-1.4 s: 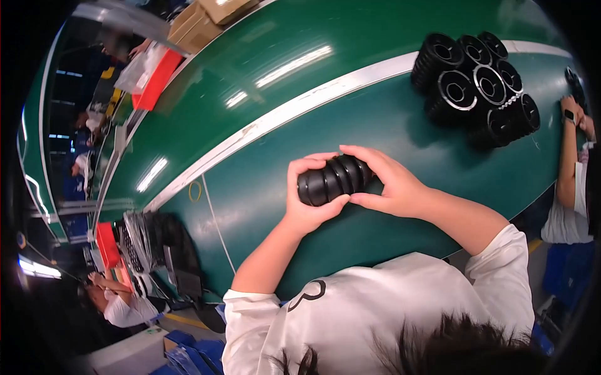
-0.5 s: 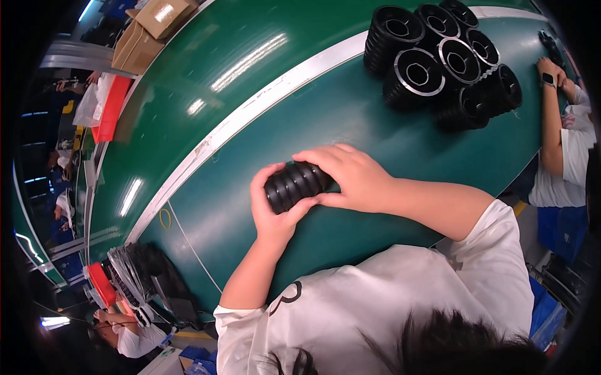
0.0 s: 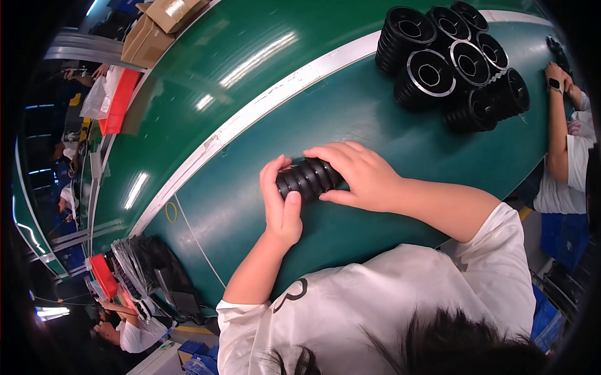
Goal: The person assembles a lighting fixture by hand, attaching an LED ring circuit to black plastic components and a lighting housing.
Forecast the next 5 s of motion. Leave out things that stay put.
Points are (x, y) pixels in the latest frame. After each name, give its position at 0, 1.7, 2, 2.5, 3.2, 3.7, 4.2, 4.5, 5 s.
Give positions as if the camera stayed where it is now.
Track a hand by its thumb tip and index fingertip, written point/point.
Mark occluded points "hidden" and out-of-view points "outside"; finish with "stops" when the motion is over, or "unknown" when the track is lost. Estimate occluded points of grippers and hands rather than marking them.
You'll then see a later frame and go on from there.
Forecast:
short stack of black plastic cups: (297, 182) (326, 158) (328, 157) (310, 153) (307, 149) (306, 153) (303, 154) (303, 155) (315, 155)
short stack of black plastic cups: (328, 173) (368, 169) (370, 166) (360, 163) (358, 163) (357, 162) (354, 163) (353, 162) (359, 163)
left hand: (291, 196)/(277, 156) (343, 172)/(342, 119) (343, 178)/(343, 122) (337, 179)/(317, 124) (332, 173)/(303, 114) (330, 173)/(311, 123) (337, 179)/(312, 122) (338, 180)/(306, 121) (334, 172)/(315, 124)
right hand: (328, 196)/(312, 154) (340, 177)/(339, 131) (338, 177)/(335, 131) (343, 174)/(334, 132) unknown

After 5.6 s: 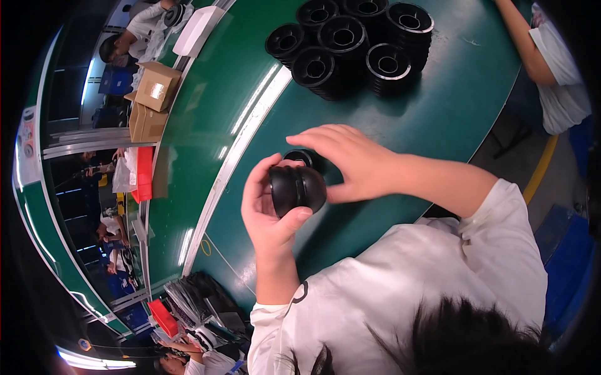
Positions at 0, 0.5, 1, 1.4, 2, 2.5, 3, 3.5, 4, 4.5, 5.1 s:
short stack of black plastic cups: (298, 191) (328, 189) (333, 184) (330, 183) (329, 187) (325, 183) (331, 174) (368, 138) (383, 127) (395, 64) (393, 52)
left hand: (314, 213)/(276, 154) (292, 201)/(320, 157) (307, 191)/(314, 147) (336, 200)/(307, 146) (336, 213)/(298, 148) (354, 203)/(296, 149) (362, 198)/(291, 150) (390, 171)/(327, 115) (405, 159)/(345, 108) (398, 166)/(369, 129) (399, 162)/(380, 130)
right hand: (324, 195)/(295, 145) (334, 216)/(324, 160) (333, 210)/(330, 153) (332, 213)/(329, 151) (330, 218)/(326, 156) (331, 208)/(329, 152) (330, 203)/(338, 141) (365, 168)/(395, 102) (381, 146)/(433, 93) (389, 92)/(446, 39) (386, 80)/(435, 28)

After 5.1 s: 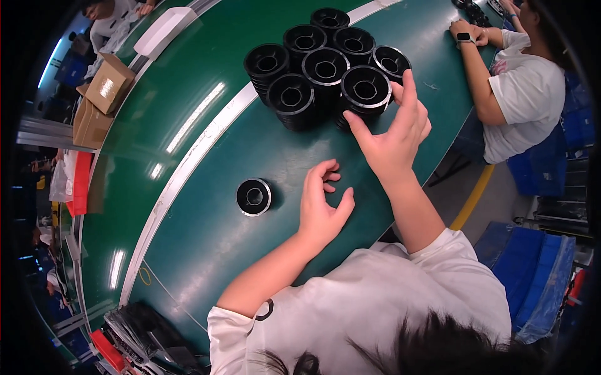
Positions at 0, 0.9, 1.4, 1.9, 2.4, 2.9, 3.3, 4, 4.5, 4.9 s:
short stack of black plastic cups: (364, 91) (357, 95) (349, 96) (341, 106) (326, 136) (324, 131) (329, 125) (339, 128) (349, 130) (364, 124)
tall stack of black plastic cups: (350, 116) (350, 116) (352, 124) (354, 129) (349, 145) (349, 144) (349, 148) (349, 155) (345, 149) (341, 144)
left hand: (348, 194)/(333, 162) (340, 175)/(319, 147) (318, 91)/(326, 108) (314, 101)/(332, 116) (300, 128)/(319, 129) (304, 123)/(311, 119) (305, 113)/(312, 112) (320, 159)/(311, 118) (371, 154)/(330, 110) (376, 155)/(342, 114)
right hand: (349, 115)/(410, 75) (367, 137)/(400, 101) (367, 138)/(367, 110) (356, 152)/(361, 114) (346, 182)/(349, 135) (365, 137)/(346, 115) (362, 137)/(338, 115) (363, 140)/(349, 107) (338, 163)/(336, 108) (364, 151)/(358, 97)

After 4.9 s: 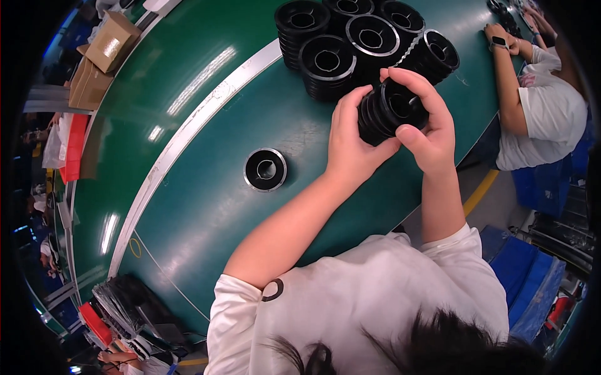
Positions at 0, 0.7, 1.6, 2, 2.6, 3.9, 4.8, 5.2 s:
short stack of black plastic cups: (398, 105) (398, 107) (402, 104) (396, 106) (387, 102) (368, 98) (395, 98) (402, 100)
tall stack of black plastic cups: (373, 123) (372, 122) (377, 120) (370, 122) (368, 132) (359, 129) (366, 118) (373, 118)
left hand: (398, 139)/(368, 91) (402, 137)/(373, 90) (405, 138)/(378, 88) (399, 143)/(369, 96) (380, 135)/(347, 92) (351, 138)/(329, 105) (372, 143)/(349, 100) (383, 143)/(361, 101)
right hand: (393, 134)/(394, 76) (381, 137)/(413, 57) (385, 134)/(414, 57) (375, 140)/(409, 62) (373, 142)/(397, 82) (383, 130)/(387, 95) (372, 136)/(389, 83) (384, 137)/(394, 93)

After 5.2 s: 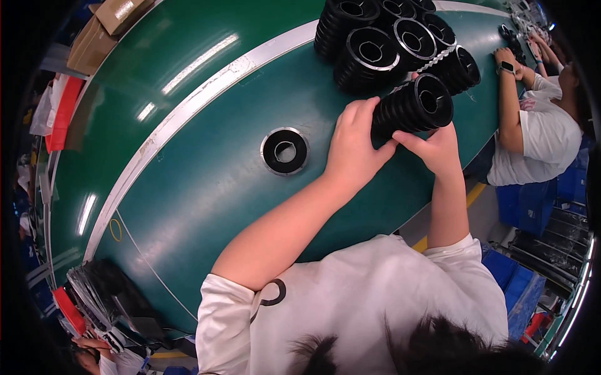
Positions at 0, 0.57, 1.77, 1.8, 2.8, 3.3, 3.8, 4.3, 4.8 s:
short stack of black plastic cups: (425, 102) (423, 101) (431, 82) (432, 82) (434, 75) stops
tall stack of black plastic cups: (393, 115) (389, 117) (403, 107) (404, 107) (406, 101) (411, 102) (411, 102) hidden hidden
left hand: (390, 143)/(375, 99) (377, 142)/(368, 104) (378, 124)/(361, 91) (377, 125)/(359, 92) (371, 119)/(353, 98) (370, 119)/(347, 96) (351, 136)/(340, 114) (251, 15)/(249, 13) (243, 19)/(279, 32)
right hand: (395, 136)/(408, 97) (386, 140)/(401, 96) (386, 149)/(392, 135) (386, 149)/(391, 134) (387, 140)/(392, 121) (452, 54)/(428, 39) (391, 4)/(357, 1) (390, 6)/(354, 6) (391, 8)/(358, 9)

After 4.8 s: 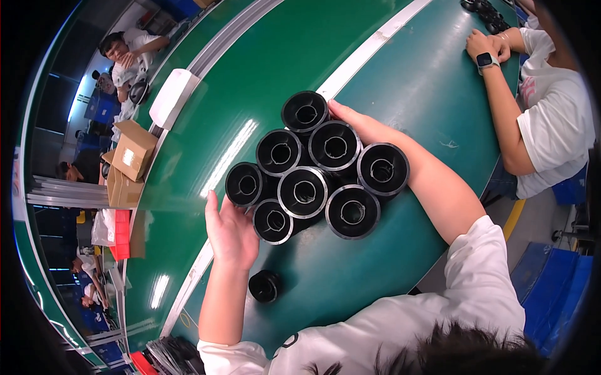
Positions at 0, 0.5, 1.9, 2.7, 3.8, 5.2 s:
left hand: (209, 191)/(247, 175) (216, 198)/(255, 181) (264, 221)/(280, 202) (321, 215)/(330, 175) (309, 200)/(331, 162) (415, 248)/(400, 198)
right hand: (328, 97)/(303, 113) (332, 94)/(304, 111) (336, 93)/(308, 108) (342, 94)/(313, 107) (334, 94)/(310, 110) unknown

